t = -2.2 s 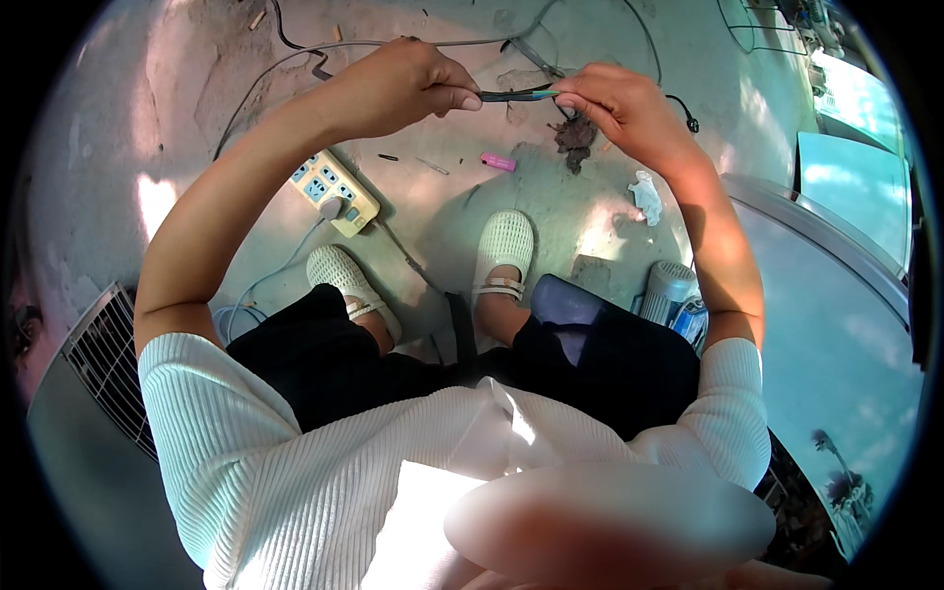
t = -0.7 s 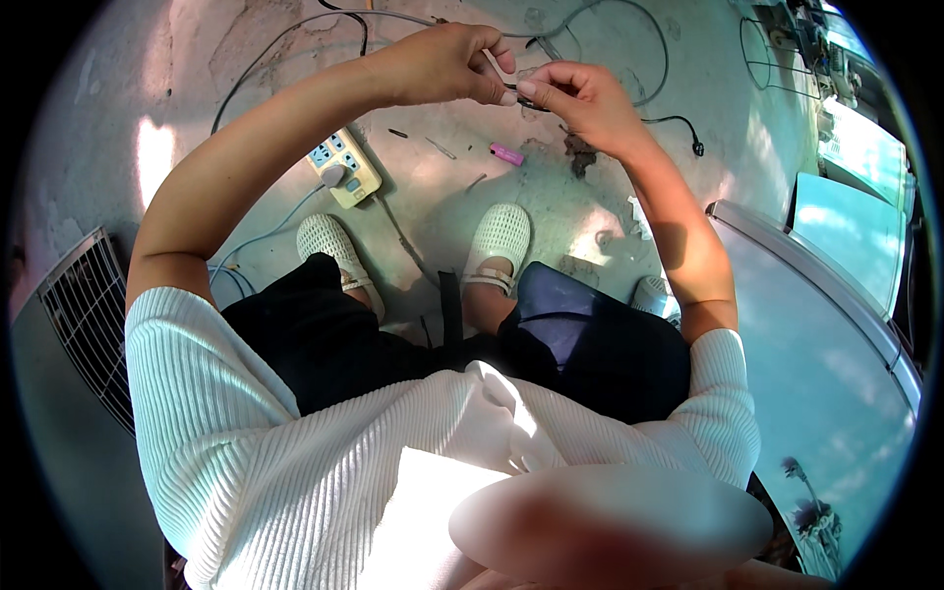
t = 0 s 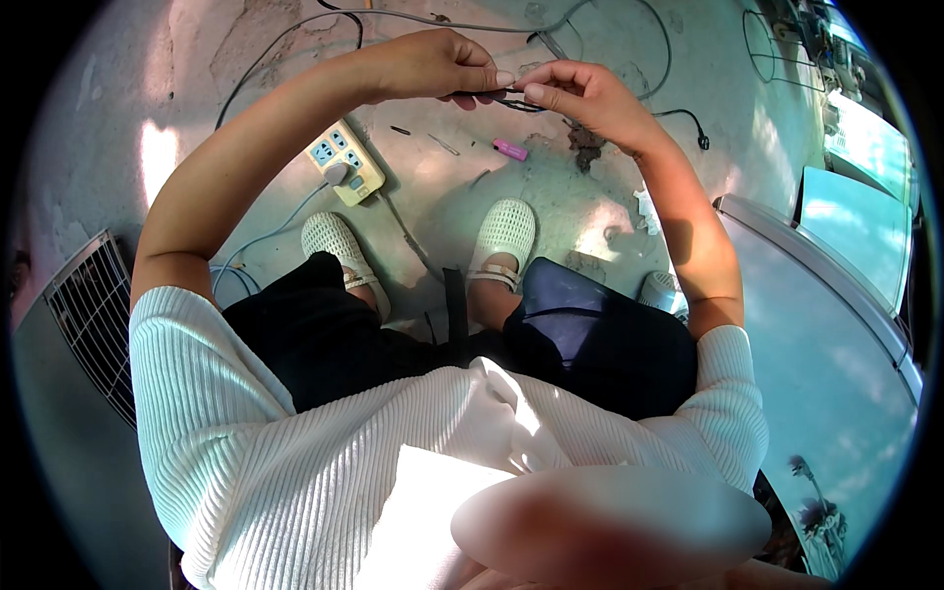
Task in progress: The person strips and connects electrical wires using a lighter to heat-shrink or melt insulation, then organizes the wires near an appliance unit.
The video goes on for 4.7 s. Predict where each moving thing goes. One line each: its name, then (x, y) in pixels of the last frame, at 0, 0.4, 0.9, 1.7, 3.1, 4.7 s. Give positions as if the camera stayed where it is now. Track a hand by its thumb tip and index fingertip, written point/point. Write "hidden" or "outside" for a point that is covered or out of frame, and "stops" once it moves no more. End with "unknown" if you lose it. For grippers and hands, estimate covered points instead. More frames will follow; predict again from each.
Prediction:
left hand: (511, 83)/(493, 97) (517, 72)/(496, 89) (494, 93)/(484, 91) (497, 97)/(489, 93) (490, 84)/(487, 78) (517, 86)/(511, 90)
right hand: (530, 89)/(519, 91) (530, 82)/(525, 87) (529, 97)/(526, 95) (524, 103)/(523, 102) (541, 100)/(538, 85) (554, 79)/(554, 103)

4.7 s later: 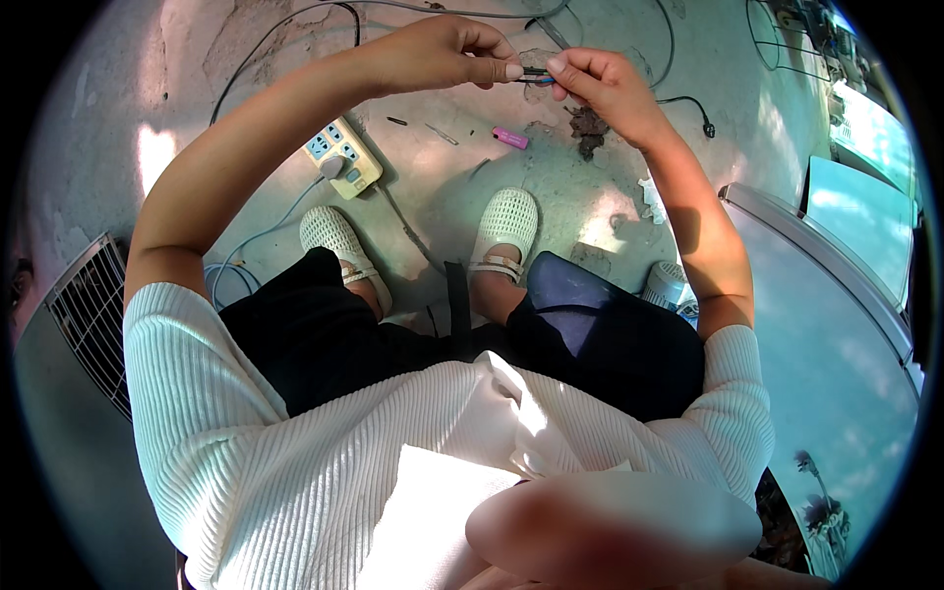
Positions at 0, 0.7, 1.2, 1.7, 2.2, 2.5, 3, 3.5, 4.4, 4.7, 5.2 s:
spliced black and gray power cable: (524, 74) (521, 78) (512, 80) (510, 82) (521, 82) (507, 69) (519, 70) (528, 73) (530, 77) (532, 77) (454, 96)
left hand: (512, 72)/(507, 76) (514, 81)/(506, 84) (518, 87)/(506, 96) (511, 102)/(504, 101) (528, 95)/(511, 99) (501, 19)/(494, 59) (481, 71)/(481, 62) (495, 66)/(484, 73) (497, 83)/(505, 77) (493, 82)/(504, 78) (429, 89)/(431, 84)
right hand: (551, 64)/(553, 89) (536, 73)/(530, 76) (552, 52)/(528, 70) (558, 53)/(533, 72) (552, 55)/(528, 74) (562, 55)/(540, 71) (561, 66)/(548, 69) (556, 82)/(557, 77) (564, 93)/(553, 82) (562, 92)/(559, 75) (575, 128)/(571, 117)

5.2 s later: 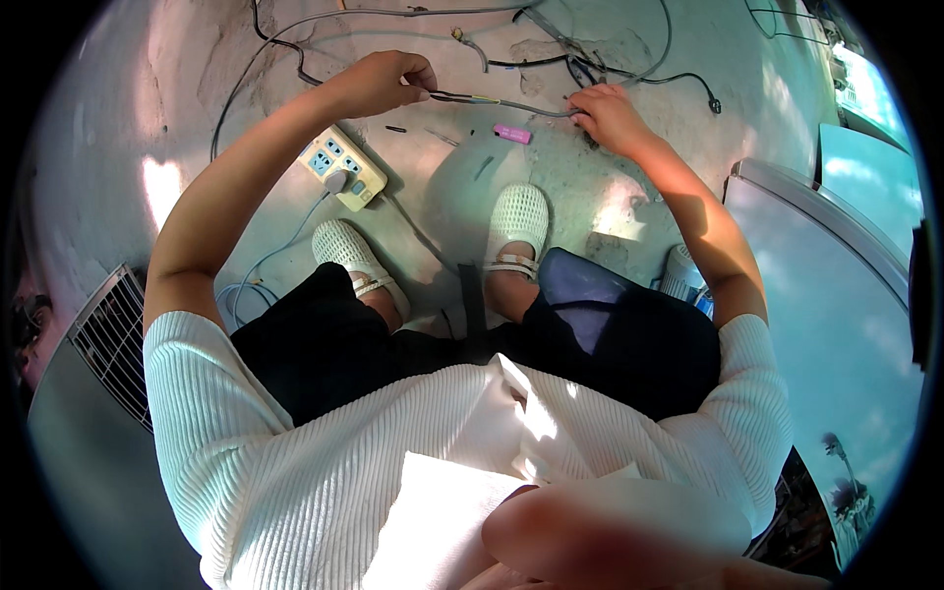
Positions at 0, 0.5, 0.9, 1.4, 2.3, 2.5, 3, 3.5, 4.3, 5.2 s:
spliced black and gray power cable: (448, 97) (469, 60) (460, 78) (459, 83) (462, 61) (485, 54) (487, 67) (477, 98) stops
left hand: (422, 94)/(423, 88) (394, 69)/(408, 54) (389, 83)/(397, 69) (358, 233)/(367, 214) (415, 165)/(416, 159) (451, 76)/(466, 95) (456, 47)/(482, 53) (453, 75)/(460, 91) (419, 72)/(453, 77) (412, 67)/(415, 61)
right hand: (576, 117)/(571, 106) (631, 85)/(625, 77) (611, 68)/(617, 65) (479, 79)/(475, 70) (470, 61)/(469, 72) (489, 52)/(480, 69) (505, 77)/(502, 75) (485, 98)/(482, 98) (479, 88)/(480, 88) (474, 87)/(463, 105)

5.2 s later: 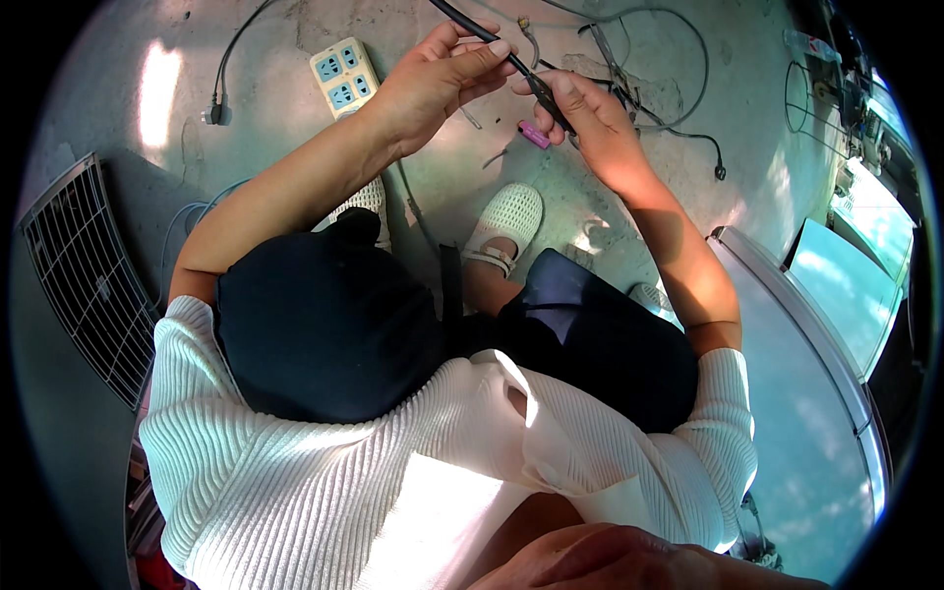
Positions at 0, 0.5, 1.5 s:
left hand: (497, 42)/(497, 36) (478, 32)/(464, 37) (503, 57)/(518, 63)
right hand: (549, 86)/(525, 97) (551, 99)/(550, 74) (567, 108)/(562, 89)

